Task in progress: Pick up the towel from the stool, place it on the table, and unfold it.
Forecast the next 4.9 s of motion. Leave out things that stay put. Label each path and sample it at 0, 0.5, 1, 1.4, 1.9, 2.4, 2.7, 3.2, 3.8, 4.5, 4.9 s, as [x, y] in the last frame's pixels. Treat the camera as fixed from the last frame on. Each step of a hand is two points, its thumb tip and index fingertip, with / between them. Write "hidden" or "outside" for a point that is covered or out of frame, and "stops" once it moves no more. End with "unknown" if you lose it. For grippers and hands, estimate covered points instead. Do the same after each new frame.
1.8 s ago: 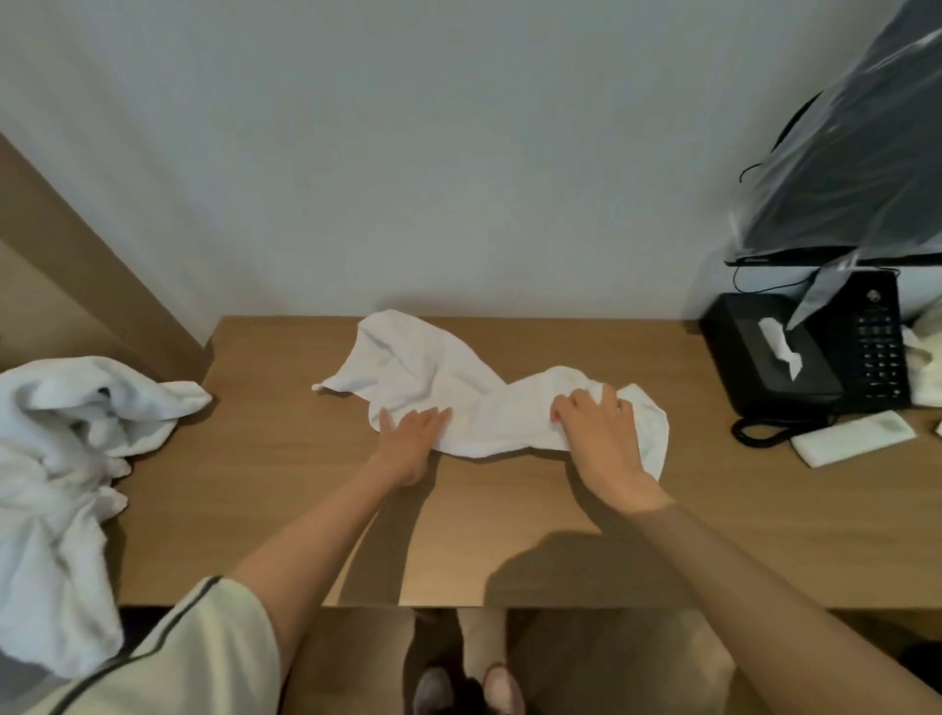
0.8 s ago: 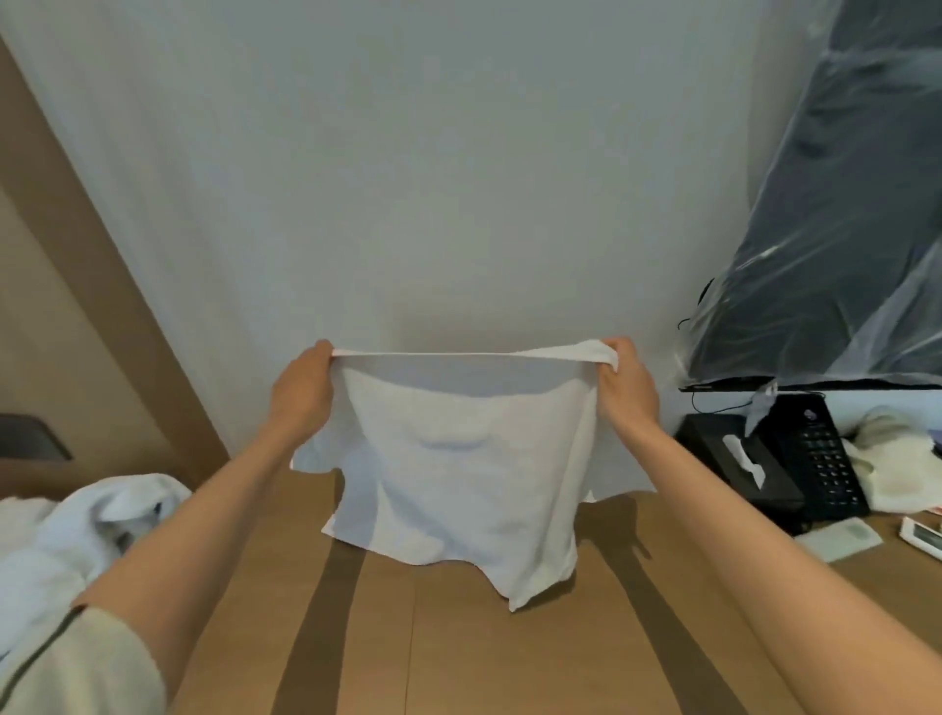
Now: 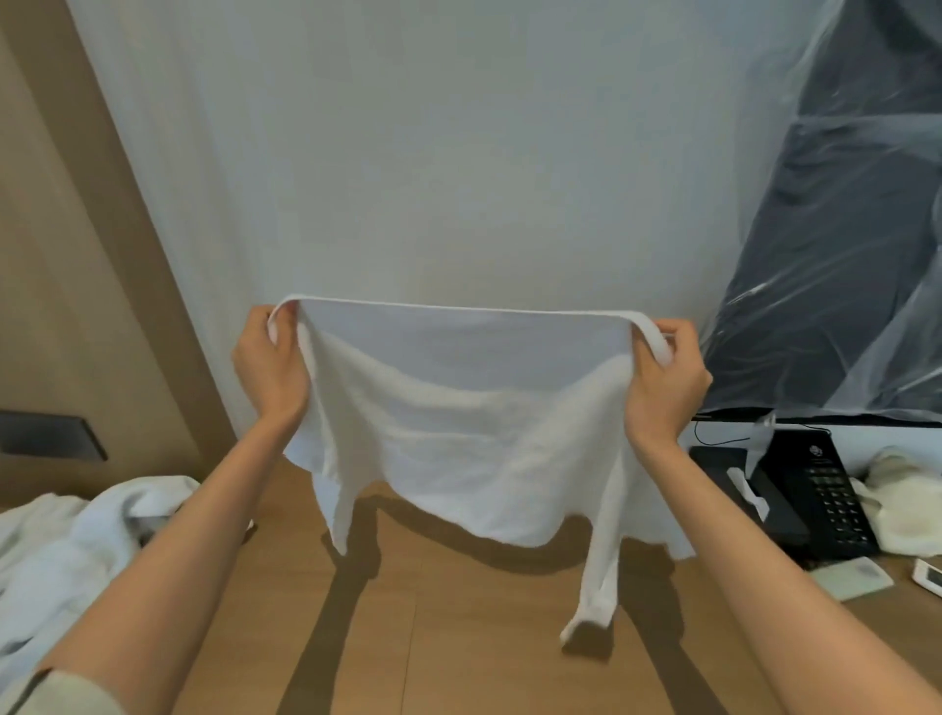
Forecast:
white hand towel: [471, 427] [466, 579] [442, 575] [455, 561] [450, 549] [449, 563] [438, 568] [435, 557] [425, 556] [418, 558] [416, 561]
left hand: [284, 302]/[290, 334] [337, 446]/[325, 456] [344, 470]/[344, 443] [332, 584]/[315, 556] [300, 585]/[300, 553] [296, 659]/[307, 629] outside/[245, 677] [285, 565]/[289, 545] [311, 487]/[303, 487] [279, 486]/[295, 463] [316, 496]/[314, 469]
right hand: [642, 324]/[643, 333] [583, 461]/[590, 472] [523, 475]/[518, 459] [402, 600]/[403, 559] [410, 582]/[402, 552] [396, 624]/[390, 607] [409, 631]/[394, 615] [371, 560]/[361, 541] [360, 565]/[351, 499] stops

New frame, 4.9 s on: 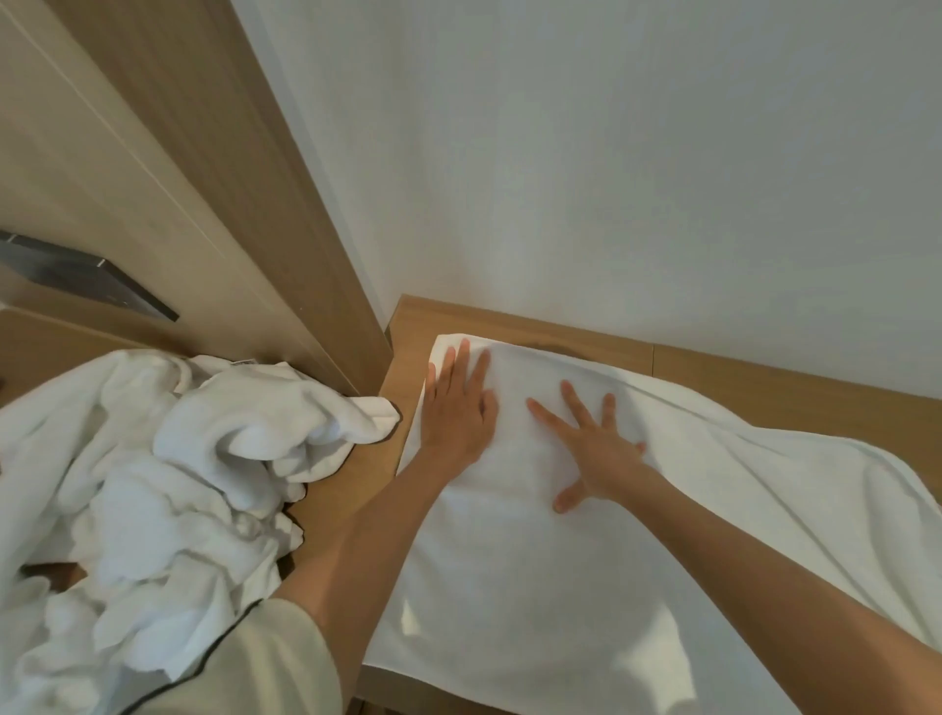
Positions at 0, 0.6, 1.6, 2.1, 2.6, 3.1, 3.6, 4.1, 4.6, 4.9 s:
white hand towel: [648, 531] [657, 563] [734, 558] [743, 577] [760, 582] [754, 584] [743, 575] [731, 568] stops
left hand: [481, 384]/[475, 341] [608, 454]/[624, 394] [861, 655]/[784, 519] outside/[826, 573] [920, 611]/[874, 532] [917, 608]/[882, 532] [877, 546]/[843, 485] [844, 541]/[814, 479] [878, 570]/[859, 510] [928, 656]/[904, 590]
right hand: [554, 507]/[535, 399] [741, 494]/[724, 465] outside outside outside outside outside [929, 494]/[936, 452] outside outside

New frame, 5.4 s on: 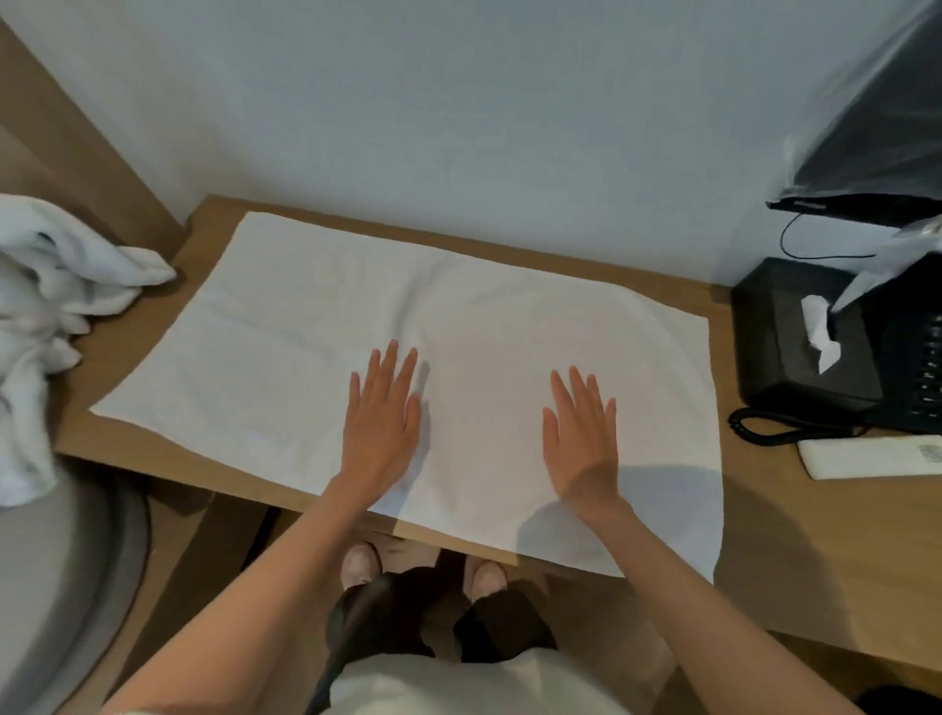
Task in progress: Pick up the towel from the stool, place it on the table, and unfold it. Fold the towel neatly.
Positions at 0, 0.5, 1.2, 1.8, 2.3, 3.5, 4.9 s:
white hand towel: [442, 383] [442, 383] [442, 383] [378, 366] [366, 358] [392, 377] [503, 393]
left hand: [414, 392]/[410, 349] [253, 363]/[256, 328] [207, 357]/[204, 319] [150, 357]/[142, 326] [135, 387]/[125, 388] [196, 334]/[190, 333] [643, 510]/[641, 506]
right hand: [548, 408]/[556, 370] [348, 384]/[364, 345] [293, 313]/[306, 283] [242, 251]/[228, 230] [241, 240]/[232, 237] [344, 181]/[338, 180] [688, 322]/[676, 303]

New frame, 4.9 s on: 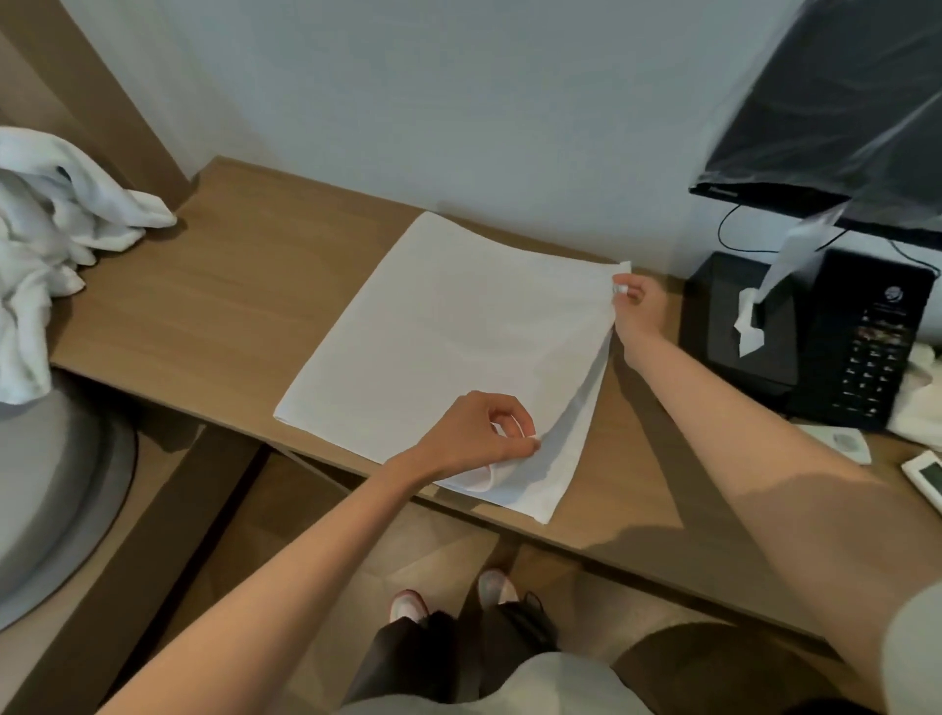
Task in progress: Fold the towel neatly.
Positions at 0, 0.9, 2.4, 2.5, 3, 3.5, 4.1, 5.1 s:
white hand towel: [456, 354] [466, 364] [495, 341] [497, 342] [492, 339] [489, 335] [496, 253] [221, 310]
left hand: [537, 443]/[535, 439] [573, 527]/[557, 478] [524, 401]/[520, 388] [536, 401]/[534, 386] [525, 404]/[527, 384] [523, 384]/[520, 388] [259, 319]/[280, 303] outside
right hand: [623, 298]/[615, 280] [611, 335]/[624, 318] [569, 440]/[559, 423] [570, 413]/[564, 401] [549, 398]/[545, 396] [547, 370]/[539, 348] [648, 3]/[638, 14] [563, 147]/[570, 81]

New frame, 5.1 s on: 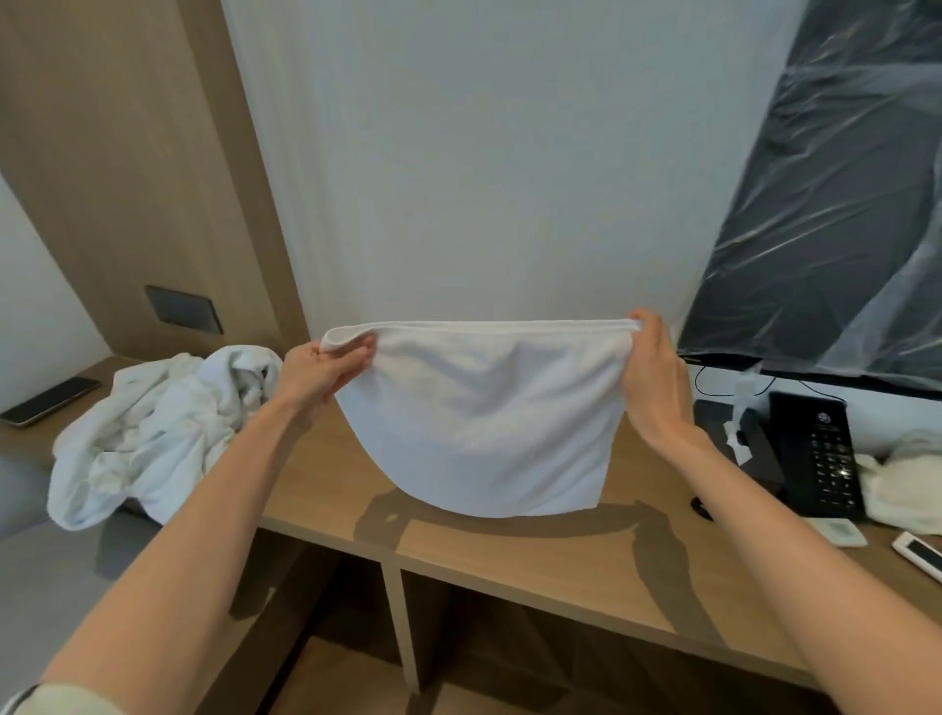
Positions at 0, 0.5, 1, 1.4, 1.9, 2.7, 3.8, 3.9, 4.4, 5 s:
white hand towel: [486, 413] [480, 450] [519, 536] [521, 639] [481, 528] [479, 528] [489, 477] stops
left hand: [369, 355]/[370, 342] [324, 342]/[333, 369] [323, 426]/[326, 433] [301, 464]/[319, 488] [363, 443]/[360, 476] [406, 414]/[416, 424] [452, 410]/[446, 392] [451, 410]/[443, 391] [470, 449]/[465, 429] [466, 463]/[458, 438]
right hand: [634, 339]/[629, 319] [654, 390]/[639, 386] [702, 446]/[682, 432] [718, 488]/[694, 468] [612, 483]/[602, 472] [584, 452]/[581, 444] [535, 420]/[540, 403] [543, 422]/[549, 405] [502, 455]/[507, 432] [503, 469]/[515, 448]

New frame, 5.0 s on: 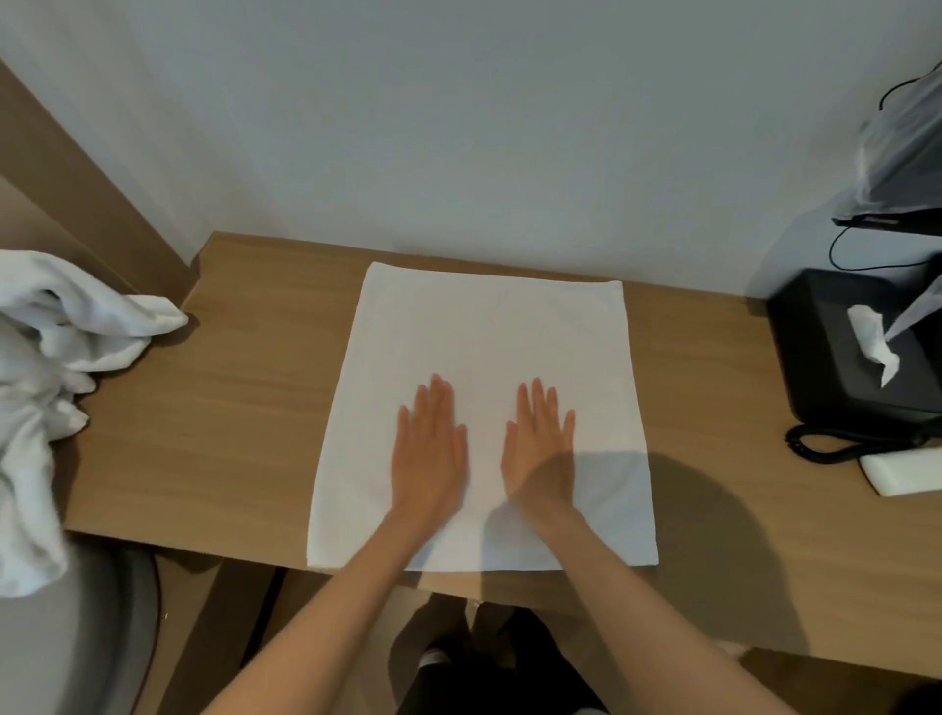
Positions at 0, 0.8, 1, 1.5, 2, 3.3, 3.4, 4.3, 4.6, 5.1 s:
white hand towel: [489, 417] [489, 417] [489, 417] [490, 424] [488, 421] [475, 487] [476, 472] [479, 454] stops
left hand: [455, 422]/[438, 379] [370, 479]/[355, 433] [351, 465]/[344, 426] [337, 402]/[336, 397] [342, 395]/[337, 406] [322, 414]/[319, 390] [328, 404]/[324, 384] [329, 446]/[311, 436] [317, 445]/[317, 447] [321, 437]/[325, 447]
right hand: [514, 420]/[530, 382] [588, 502]/[607, 455] [605, 483]/[608, 447] [621, 423]/[645, 400] [620, 418]/[618, 433] [640, 431]/[637, 426] [636, 425]/[632, 424] [619, 487]/[623, 516] [636, 501]/[633, 513] [613, 524]/[625, 550]

